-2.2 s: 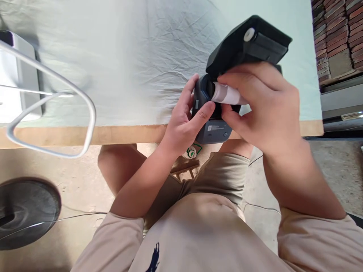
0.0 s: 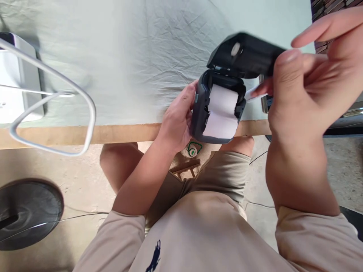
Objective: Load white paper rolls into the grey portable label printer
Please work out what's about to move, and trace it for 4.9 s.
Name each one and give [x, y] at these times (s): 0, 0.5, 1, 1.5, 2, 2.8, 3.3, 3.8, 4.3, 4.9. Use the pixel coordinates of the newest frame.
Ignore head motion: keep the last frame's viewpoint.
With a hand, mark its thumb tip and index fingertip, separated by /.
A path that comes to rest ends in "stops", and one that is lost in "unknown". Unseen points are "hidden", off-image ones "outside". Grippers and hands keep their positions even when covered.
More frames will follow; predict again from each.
grey portable label printer: [220, 102] [215, 103] [217, 99] [218, 100] [217, 100] [214, 103] [223, 108] [221, 108] [220, 107] [212, 107]
thin white paper roll with wide black core: [223, 102] [220, 101] [233, 102] [246, 103] [246, 103] [246, 103] hidden hidden hidden [247, 96]
thick white paper roll with narrow core: [251, 94] [251, 94] [251, 94] [251, 94] [302, 73] [219, 105] [221, 131] [217, 132] [216, 133] [212, 126]
left hand: [198, 81]/[206, 84] [214, 88]/[204, 75] [213, 87]/[209, 79] [210, 98]/[207, 80] [211, 98]/[206, 80] [212, 94]/[204, 82] [218, 121]/[205, 79] [215, 120]/[205, 82] [222, 109]/[207, 83] [211, 100]/[202, 86]
right hand: [267, 57]/[278, 68] [211, 109]/[212, 86] unknown

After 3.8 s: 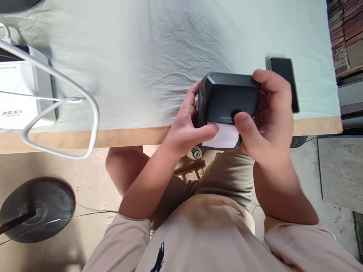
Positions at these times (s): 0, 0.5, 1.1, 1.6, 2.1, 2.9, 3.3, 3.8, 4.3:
grey portable label printer: [227, 110] [225, 110] [217, 109] [219, 106] [219, 107] [222, 108] [222, 110] [226, 107] [221, 110]
thin white paper roll with wide black core: hidden hidden [255, 96] [251, 87] [247, 85] [248, 84] [247, 86] [256, 76] [256, 76]
thick white paper roll with narrow core: [222, 136] [222, 136] [217, 130] [218, 126] [218, 128] [222, 128] [222, 129] [223, 126] [219, 129]
left hand: [221, 123]/[210, 83] [228, 113]/[212, 85] [217, 103]/[207, 88] [221, 90]/[205, 86] [226, 94]/[205, 87] [233, 105]/[211, 86] [234, 103]/[212, 85] [236, 100]/[212, 85] [223, 98]/[210, 86]
right hand: [236, 119]/[245, 74] [238, 120]/[248, 78] [237, 102]/[249, 78] [235, 94]/[265, 62] [235, 96]/[255, 65] [233, 93]/[250, 70] [232, 95]/[247, 70] [253, 104]/[280, 61] [250, 115]/[260, 99]

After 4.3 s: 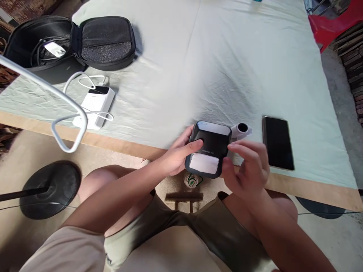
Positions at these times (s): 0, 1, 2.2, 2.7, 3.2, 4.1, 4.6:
grey portable label printer: [208, 149] [204, 146] [207, 144] [212, 142] [209, 140] stops
thin white paper roll with wide black core: [241, 131] [241, 131] [241, 131] [241, 131] [241, 129] [219, 134] [210, 139]
thick white paper roll with narrow core: [204, 163] [201, 159] [218, 145] [281, 114] [274, 117] [259, 124] [259, 124]
left hand: [206, 142]/[207, 129] [192, 121]/[202, 127] [207, 135]/[207, 125] [205, 129]/[206, 128] [202, 127]/[204, 129] [205, 129]/[204, 122] [208, 134]/[204, 128]
right hand: [229, 160]/[227, 150] [211, 145]/[203, 126] [228, 151]/[218, 135] [258, 118]/[264, 108] [240, 130]/[243, 116] [225, 135]/[207, 129] [205, 153]/[203, 153]

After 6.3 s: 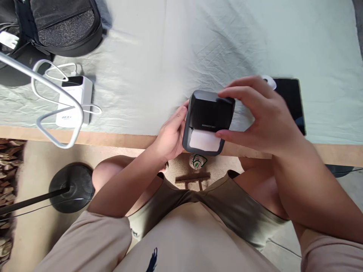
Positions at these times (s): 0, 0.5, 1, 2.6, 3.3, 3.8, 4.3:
grey portable label printer: [208, 122] [211, 120] [210, 119] [209, 119] [212, 121] [205, 130] [207, 126]
thin white paper roll with wide black core: [204, 140] [213, 119] [272, 88] hidden [242, 109] stops
thick white paper roll with narrow core: [269, 82] [269, 82] hidden [221, 112] [212, 127] [198, 152] [202, 142]
left hand: [186, 102]/[200, 102] [205, 109]/[206, 101] [203, 111]/[203, 101] [203, 111]/[201, 101] [212, 132]/[203, 101] [198, 119]/[202, 119] [193, 99]/[200, 116]
right hand: [210, 132]/[212, 102] [222, 112]/[222, 115] [259, 96]/[264, 72] [221, 120]/[207, 97] unknown

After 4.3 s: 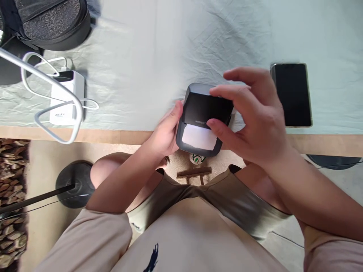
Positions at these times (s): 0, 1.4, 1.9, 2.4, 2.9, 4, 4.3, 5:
grey portable label printer: [204, 119] [207, 115] [209, 117] [211, 111] [206, 109] [206, 111] [206, 111] [208, 115]
thin white paper roll with wide black core: [242, 99] [242, 99] [242, 99] [242, 99] [242, 99] [227, 97] [212, 105] [210, 120]
thick white paper roll with narrow core: [199, 137] [214, 115] [217, 116] [293, 59] [255, 80] stops
left hand: [188, 90]/[197, 109] [207, 106]/[204, 101] [209, 107]/[209, 102] [201, 100]/[202, 102] [192, 98]/[196, 100] [200, 105]/[199, 99] [200, 103]/[198, 98] [205, 127]/[190, 90]
right hand: [211, 121]/[205, 96] [224, 110]/[218, 99] [224, 121]/[217, 106] [281, 65]/[280, 50] [256, 100]/[261, 68] [231, 115]/[222, 71] [220, 105]/[207, 106] [213, 104]/[214, 66]

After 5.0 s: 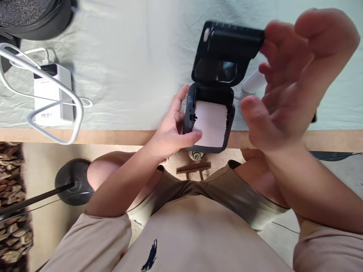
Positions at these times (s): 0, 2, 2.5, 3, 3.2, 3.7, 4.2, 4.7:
thin white paper roll with wide black core: [210, 118] [215, 114] [227, 101] [273, 99] [239, 102] [238, 104] hidden hidden
thick white paper roll with narrow core: [253, 82] [253, 82] [253, 82] [253, 82] [253, 82] [260, 74] [255, 88] [210, 101]
right hand: [215, 102]/[216, 57] [227, 109]/[219, 102] [228, 116]/[219, 90] [243, 106]/[244, 91] [226, 115]/[231, 93] [238, 86]/[250, 66] [240, 103]/[234, 59] [216, 96]/[208, 108]

